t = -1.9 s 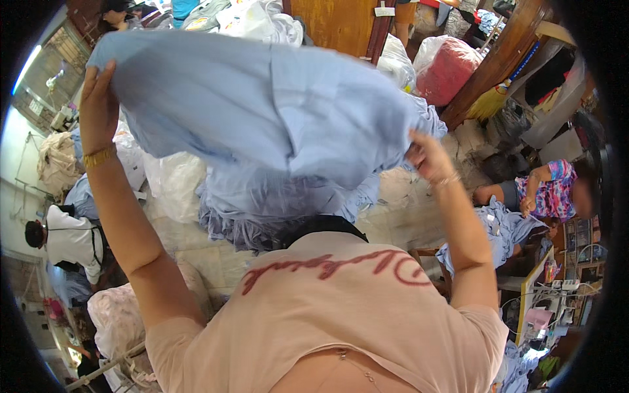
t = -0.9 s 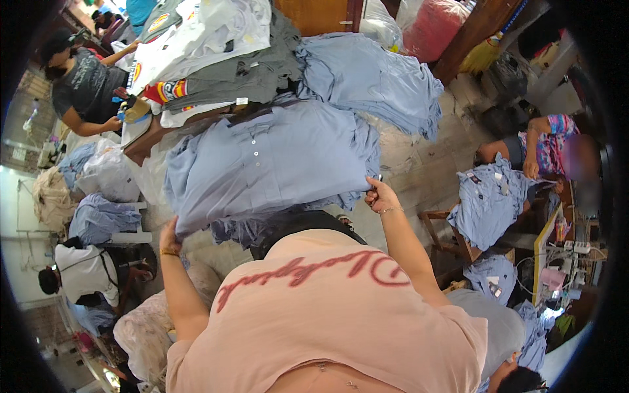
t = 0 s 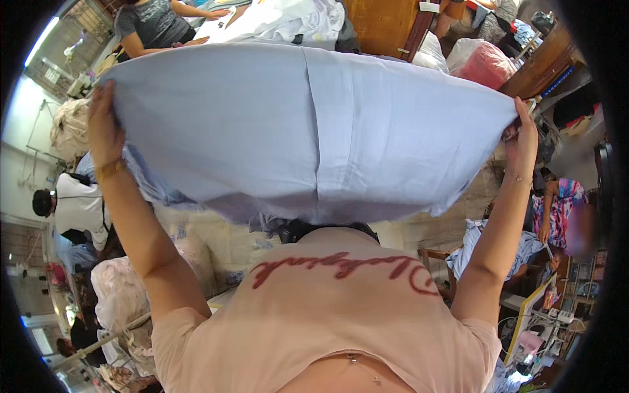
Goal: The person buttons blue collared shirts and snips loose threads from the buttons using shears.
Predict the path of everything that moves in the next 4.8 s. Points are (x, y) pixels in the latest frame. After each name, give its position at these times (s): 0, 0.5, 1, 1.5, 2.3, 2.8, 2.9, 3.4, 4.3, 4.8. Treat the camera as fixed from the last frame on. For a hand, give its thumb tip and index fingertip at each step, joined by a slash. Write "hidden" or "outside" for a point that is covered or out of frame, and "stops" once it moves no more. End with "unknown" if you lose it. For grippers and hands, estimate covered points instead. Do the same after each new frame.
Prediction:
light blue button shirt: (314, 138) (265, 73) (292, 161) (292, 153) stops
small metal thread snips: (529, 106) (491, 91) (422, 201) (358, 188) (307, 170) (312, 164) (313, 164) (309, 164) (308, 165) (319, 146)
left hand: (111, 88)/(118, 80) (106, 98)/(107, 89) (198, 221)/(196, 217) (301, 170)/(297, 168) (303, 164)/(299, 168) (296, 162)/(296, 158) (295, 161)/(295, 159) (297, 162)/(296, 158) (248, 130)/(245, 129) (278, 144)/(276, 137)
right hand: (516, 102)/(514, 108) (473, 93)/(469, 82) (411, 201)/(410, 199) (356, 183)/(356, 186) (309, 174)/(316, 173) (313, 169)/(318, 165) (313, 168)/(318, 165) (311, 167)/(317, 165) (310, 171)/(313, 167) (321, 150)/(316, 144)

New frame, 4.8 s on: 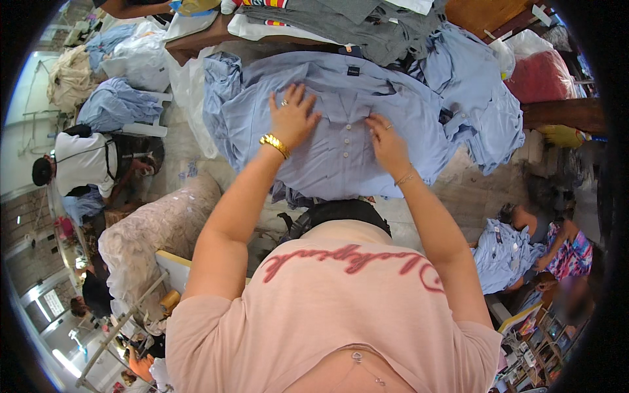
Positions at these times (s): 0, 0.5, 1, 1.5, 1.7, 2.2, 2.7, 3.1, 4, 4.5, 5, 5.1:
light blue button shirt: (336, 126) (336, 125) (340, 129) (332, 131) (327, 130) (328, 128) (328, 127) (324, 126) (334, 129) (531, 153) (509, 211) (521, 191)
small metal thread snips: (371, 126) (386, 102) (383, 163) hidden hidden hidden (447, 199) (454, 206) (550, 264) hidden (569, 254) (579, 229)
left hand: (317, 112)/(316, 102) (325, 102)/(326, 96) (312, 159)/(319, 156) (304, 172)/(312, 169) (260, 172)/(256, 165) (234, 173)/(230, 170) (233, 91)/(233, 88) (230, 147)/(216, 149) (191, 114)/(189, 114) outside (447, 67)/(453, 60) (461, 33)/(463, 28)
right hand: (373, 132)/(368, 122) (379, 110)/(378, 105) (381, 165)/(381, 161) (415, 169)/(414, 159) (432, 179)/(429, 176) (423, 187)/(421, 188) (450, 186)/(450, 189) (456, 195)/(456, 199) (544, 176)/(540, 177) unknown

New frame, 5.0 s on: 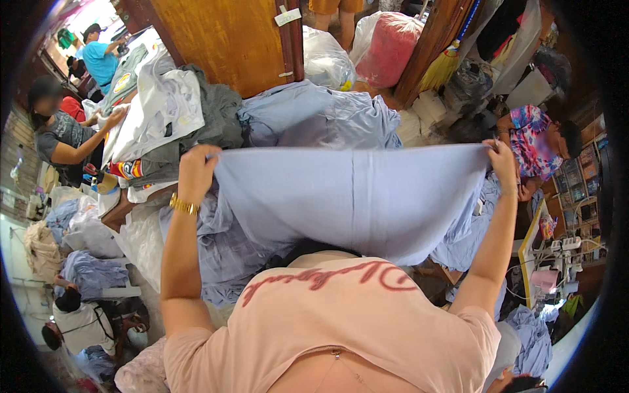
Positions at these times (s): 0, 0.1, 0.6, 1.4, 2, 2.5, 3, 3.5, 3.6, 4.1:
light blue button shirt: (349, 196) (358, 169) (337, 63) (323, 112) (258, 159) stops
light blue button shirt: (228, 246) (228, 246) (228, 246) (228, 246) (228, 246) (190, 249) (152, 277) (123, 274) (109, 260) (143, 261)
small metal thread snips: (493, 146) (485, 117) (439, 86) (376, 172) (328, 229) (329, 208) (331, 159) (270, 125) (288, 99) hidden
left hand: (212, 158)/(214, 149) (213, 124)/(214, 118) (214, 104)/(214, 97) (276, 120)/(272, 102) (183, 248)/(180, 245) (180, 265)/(183, 270) (183, 256)/(179, 257) (89, 256)/(88, 243) (56, 266)/(52, 255) (67, 246)/(66, 236)
right hand: (492, 148)/(488, 140) (481, 121)/(478, 117) (434, 87)/(433, 86) (397, 165)/(398, 164) (334, 225)/(333, 226) (314, 234)/(318, 236) (316, 165)/(320, 169) (267, 116)/(268, 120) (270, 106)/(270, 111) (311, 82)/(309, 84)

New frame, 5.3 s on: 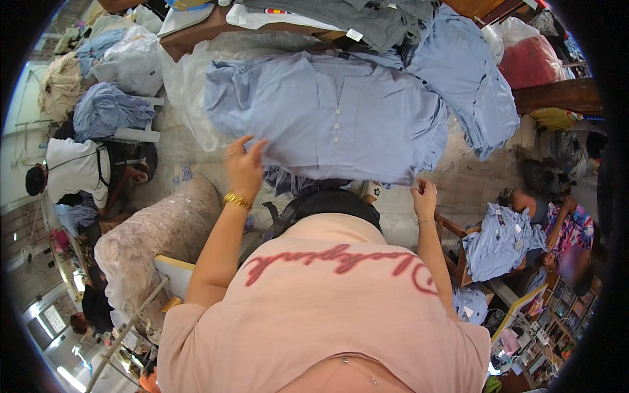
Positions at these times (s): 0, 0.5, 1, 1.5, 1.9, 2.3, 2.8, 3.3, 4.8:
small metal thread snips: (420, 184) (357, 150) (342, 141) (345, 140) (343, 134) (343, 131) (376, 151) (337, 163) (471, 189)
left hand: (260, 155)/(265, 143) (331, 133)/(330, 130) (330, 130)/(329, 128) (328, 129)/(328, 126) (327, 125)/(328, 121) (326, 116)/(325, 116) (234, 87)/(225, 73) (330, 117)/(332, 95) (226, 145)/(238, 137)
right hand: (417, 187)/(421, 181) (356, 158)/(360, 151) (345, 144)/(352, 141) (344, 144)/(352, 142) (345, 138)/(354, 137) (343, 135)/(352, 134) (369, 152)/(370, 144) (340, 173)/(332, 166) (464, 181)/(463, 184)

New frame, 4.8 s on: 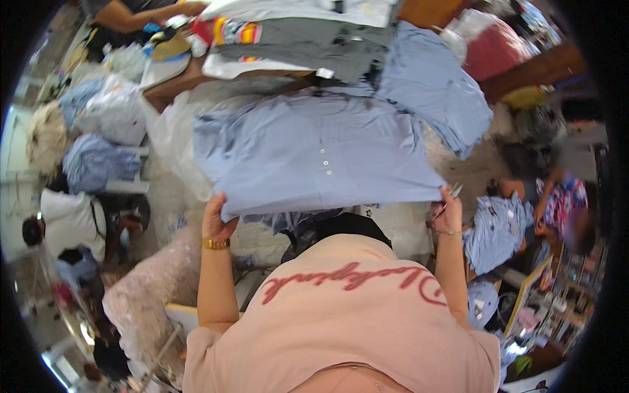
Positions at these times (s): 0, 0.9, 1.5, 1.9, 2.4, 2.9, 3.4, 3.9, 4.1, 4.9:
light blue button shirt: (324, 157) (494, 52) (437, 82) (433, 87) stops
light blue button shirt: hidden (354, 154) (354, 154) (354, 154) (323, 153) (333, 148) (324, 60) (279, 157) (283, 166) (288, 129)
small metal thread snips: (454, 193) (561, 124) (490, 151) (430, 172) (395, 197) (427, 185) (510, 114) (406, 167) (399, 180) (481, 103)
left hand: (222, 195)/(232, 185) (427, 2)/outside (415, 81)/(415, 64) (375, 89)/(374, 83) (244, 177)/(241, 181) (245, 165)/(263, 161) (55, 74)/(72, 47) (138, 167)/(153, 163) (168, 195)/(174, 195) (84, 166)/(86, 151)
right hand: (446, 187)/(446, 189) (551, 118)/(553, 115) (462, 138)/(461, 136) (429, 174)/(425, 173) (396, 181)/(393, 184) (420, 177)/(419, 182) (522, 92)/(517, 101) (394, 165)/(394, 166) (390, 177)/(386, 175) (472, 99)/(472, 97)

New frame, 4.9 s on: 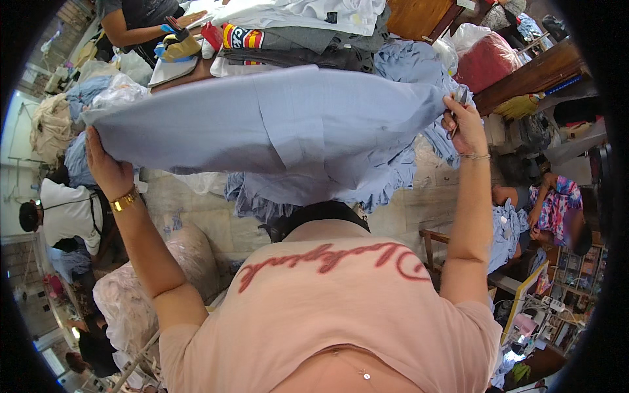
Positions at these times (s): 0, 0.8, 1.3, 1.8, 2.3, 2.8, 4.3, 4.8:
light blue button shirt: (285, 123) (265, 86) (246, 125) (250, 127) (282, 65) (307, 159) stops
small metal thread snips: (461, 100) (513, 83) (481, 98) (448, 115) (496, 25) (422, 180) (318, 178) (317, 177)
left hand: (99, 135)/(102, 123) (113, 51)/(110, 31) (96, 131)/(98, 121) (64, 151)/(61, 140) (84, 59)/(88, 47) (195, 222)/(193, 217) (303, 175)/(303, 170) (303, 175)/(303, 171)
right hand: (453, 97)/(453, 95) (509, 73)/(507, 67) (365, 113)/(363, 115) (435, 104)/(434, 113) (485, 29)/(483, 29) (417, 174)/(420, 176) (320, 183)/(328, 179) (318, 182)/(327, 178)

